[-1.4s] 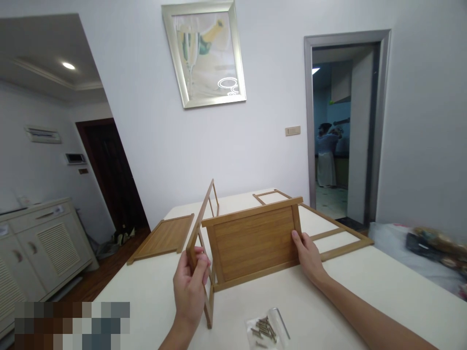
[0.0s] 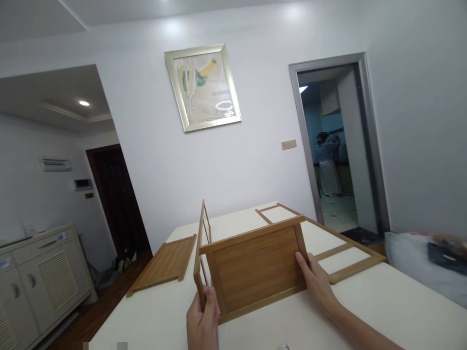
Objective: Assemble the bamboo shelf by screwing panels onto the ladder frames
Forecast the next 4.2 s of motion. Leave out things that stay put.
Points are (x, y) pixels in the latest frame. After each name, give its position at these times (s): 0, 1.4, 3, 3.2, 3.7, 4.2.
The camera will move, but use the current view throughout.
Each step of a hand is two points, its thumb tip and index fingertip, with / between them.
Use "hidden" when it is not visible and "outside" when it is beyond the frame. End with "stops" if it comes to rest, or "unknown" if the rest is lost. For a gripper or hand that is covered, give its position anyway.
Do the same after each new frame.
bamboo ladder frame: (204, 262) (207, 267) hidden (205, 265) (203, 271) (205, 273)

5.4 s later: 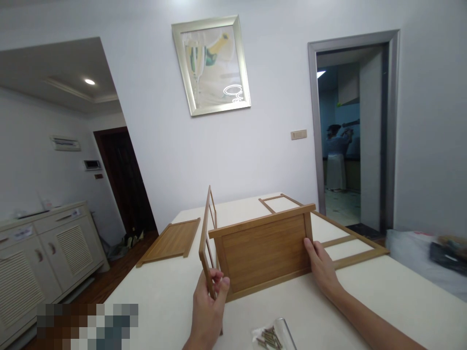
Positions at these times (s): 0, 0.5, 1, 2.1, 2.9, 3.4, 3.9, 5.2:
bamboo shelf panel: (263, 253) (264, 253) (264, 253) (268, 253) (266, 254) (258, 234) (260, 244) (260, 242)
left hand: (227, 275)/(222, 276) (228, 276)/(222, 275) (227, 275)/(222, 272) (220, 268)/(225, 267) (222, 269)/(225, 264) (216, 267)/(220, 265) (221, 272)/(223, 280) (268, 325)/(277, 332)
right hand: (306, 239)/(310, 252) (305, 239)/(310, 253) (305, 239)/(309, 252) (307, 223)/(324, 209) (226, 234)/(206, 220) (224, 228)/(204, 219) (222, 236)/(202, 226) (220, 236)/(199, 224)

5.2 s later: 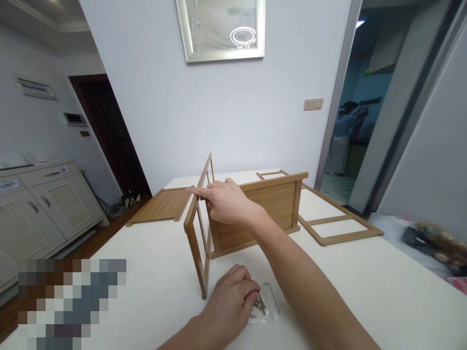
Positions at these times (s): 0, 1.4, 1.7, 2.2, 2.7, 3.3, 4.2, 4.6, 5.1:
bamboo ladder frame: (202, 220) (196, 218) (194, 223) (195, 220) (198, 215) (203, 211) (200, 211) stops
bamboo shelf panel: (257, 214) (249, 218) (244, 220) (246, 216) (253, 218) (256, 215) (257, 216) (254, 216) (250, 216)
small metal screw: hidden hidden hidden (182, 200) (191, 199) hidden hidden hidden hidden
left hand: (255, 289)/(263, 295) (212, 290)/(220, 290) (168, 240)/(172, 235) (176, 195)/(182, 196) (185, 196)/(190, 197) (194, 198)/(196, 201) (188, 196)/(194, 204) (189, 193)/(194, 203) (192, 194)/(195, 205)
right hand: (213, 203)/(189, 189) (212, 198)/(188, 188) (211, 199)/(189, 188) (211, 199)/(189, 186) (209, 203)/(191, 188) (211, 211)/(195, 190) (224, 204)/(209, 198) stops

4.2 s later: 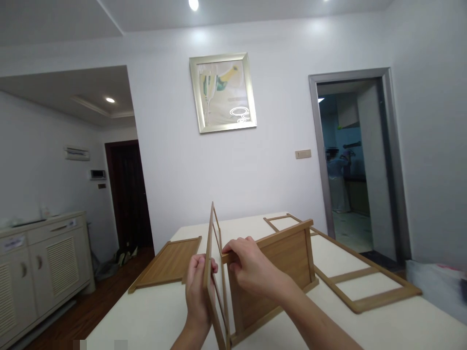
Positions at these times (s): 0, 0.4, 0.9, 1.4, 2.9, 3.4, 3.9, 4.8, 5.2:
left hand: (205, 255)/(210, 264) (207, 252)/(211, 263) (209, 253)/(212, 265) (210, 253)/(212, 266) (212, 253)/(212, 258) (213, 256)/(212, 256) (214, 252)/(213, 257) (215, 257)/(213, 258) (210, 251)/(211, 260)
right hand: (240, 263)/(226, 258) (237, 262)/(224, 255) (236, 263)/(223, 255) (235, 263)/(222, 256) (232, 257)/(221, 254) stops

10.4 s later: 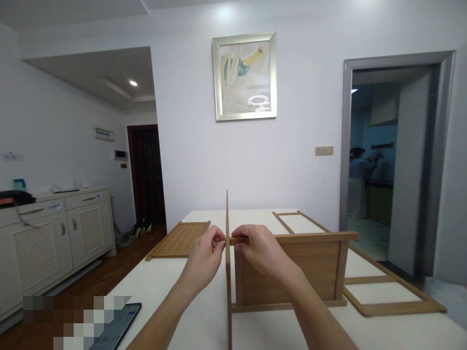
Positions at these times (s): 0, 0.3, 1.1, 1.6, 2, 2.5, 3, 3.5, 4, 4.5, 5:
left hand: (224, 239)/(225, 243) (224, 234)/(221, 249) (224, 237)/(224, 245) (223, 236)/(224, 244) (224, 235)/(223, 246) (223, 237)/(225, 246) (232, 296)/(227, 290) (245, 312)/(239, 304) (246, 302)/(241, 303) (246, 301)/(243, 302) (243, 309)/(243, 298)
right hand: (243, 242)/(231, 240) (241, 241)/(232, 241) (239, 240)/(230, 238) (239, 240)/(229, 236) (238, 239)/(230, 243) (239, 237)/(230, 244) (239, 245)/(232, 238) (290, 278)/(276, 261) (288, 307)/(283, 310) (257, 309)/(253, 306) (259, 307)/(257, 309)

